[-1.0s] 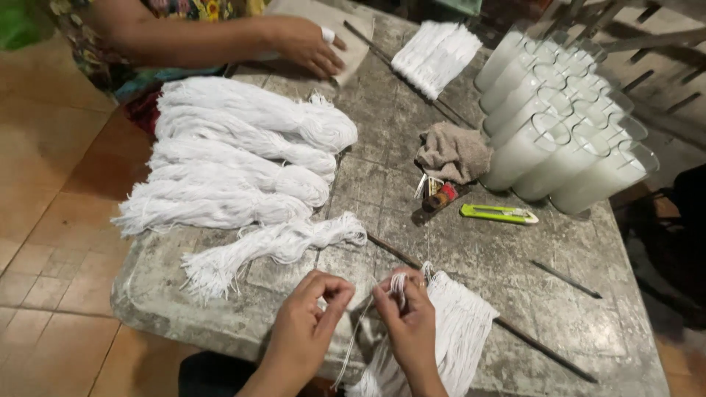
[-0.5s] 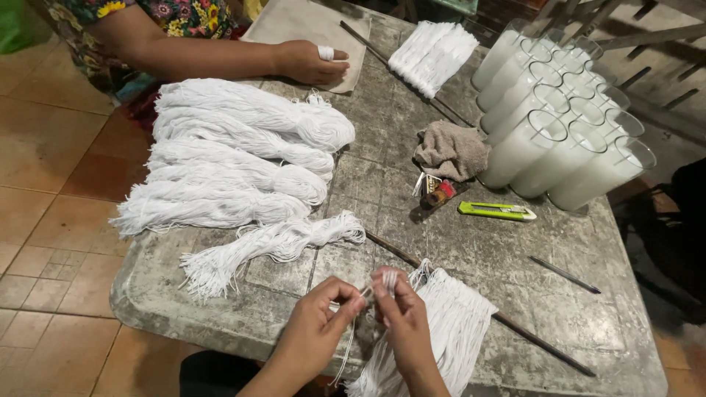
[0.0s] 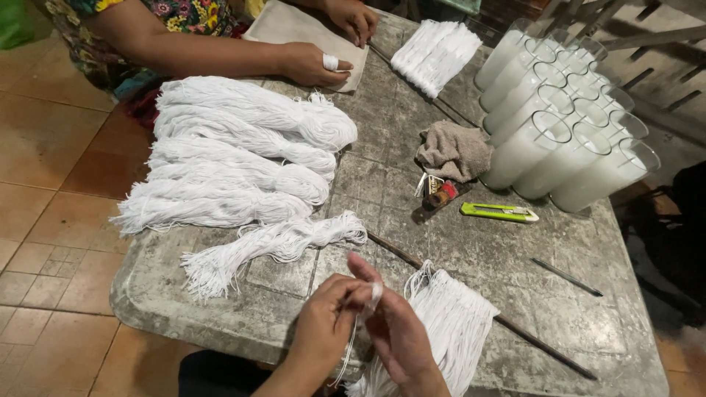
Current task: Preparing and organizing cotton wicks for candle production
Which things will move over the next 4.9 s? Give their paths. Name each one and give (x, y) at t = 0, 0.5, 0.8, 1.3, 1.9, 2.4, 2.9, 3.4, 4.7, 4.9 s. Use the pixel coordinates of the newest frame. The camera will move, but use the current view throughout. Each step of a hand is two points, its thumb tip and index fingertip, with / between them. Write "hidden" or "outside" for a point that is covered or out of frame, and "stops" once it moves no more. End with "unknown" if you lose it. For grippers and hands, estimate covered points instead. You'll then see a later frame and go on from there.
small bunch of looped white wicks: (372, 298) (385, 292) (377, 298) (379, 298) (374, 296) (381, 298) (396, 282) (380, 278) (481, 285) (450, 278)
single white cotton wick: hidden hidden hidden hidden hidden hidden hidden hidden (397, 267) (362, 281)
left hand: (360, 295)/(371, 288) (368, 310)/(368, 317) (353, 319)/(353, 321) (366, 303)/(362, 302) (359, 314)/(350, 305) (334, 315)/(325, 340) (332, 259)/(331, 253) (330, 261)/(331, 255) (321, 287)/(340, 272) (284, 281)/(290, 260)
right hand: (380, 296)/(365, 302) (428, 273)/(375, 255) (418, 276)/(389, 282) (406, 279)/(387, 298) (412, 278)/(370, 263) (448, 269)/(427, 264) (387, 249)/(385, 251) (366, 253)/(366, 247) (463, 261)/(470, 266) (430, 273)/(438, 260)

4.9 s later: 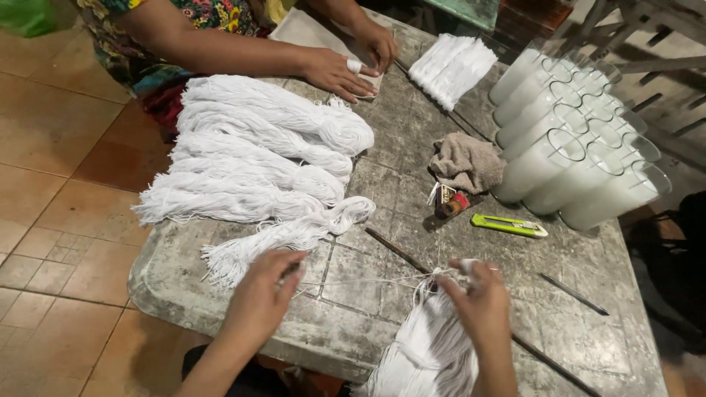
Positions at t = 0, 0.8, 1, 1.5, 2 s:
small bunch of looped white wicks: (461, 285) (367, 298) (377, 300) (376, 296) (369, 298)
single white cotton wick: (375, 281) (338, 284) (347, 292) (346, 295) (347, 298)
left hand: (301, 276)/(307, 256) (332, 290)/(338, 279) (342, 286)/(345, 294) (337, 296)/(345, 286) (354, 313)/(346, 264)
right hand: (442, 278)/(450, 266) (343, 288)/(342, 287) (355, 296)/(355, 294) (357, 295)/(352, 292) (351, 303)/(343, 303)

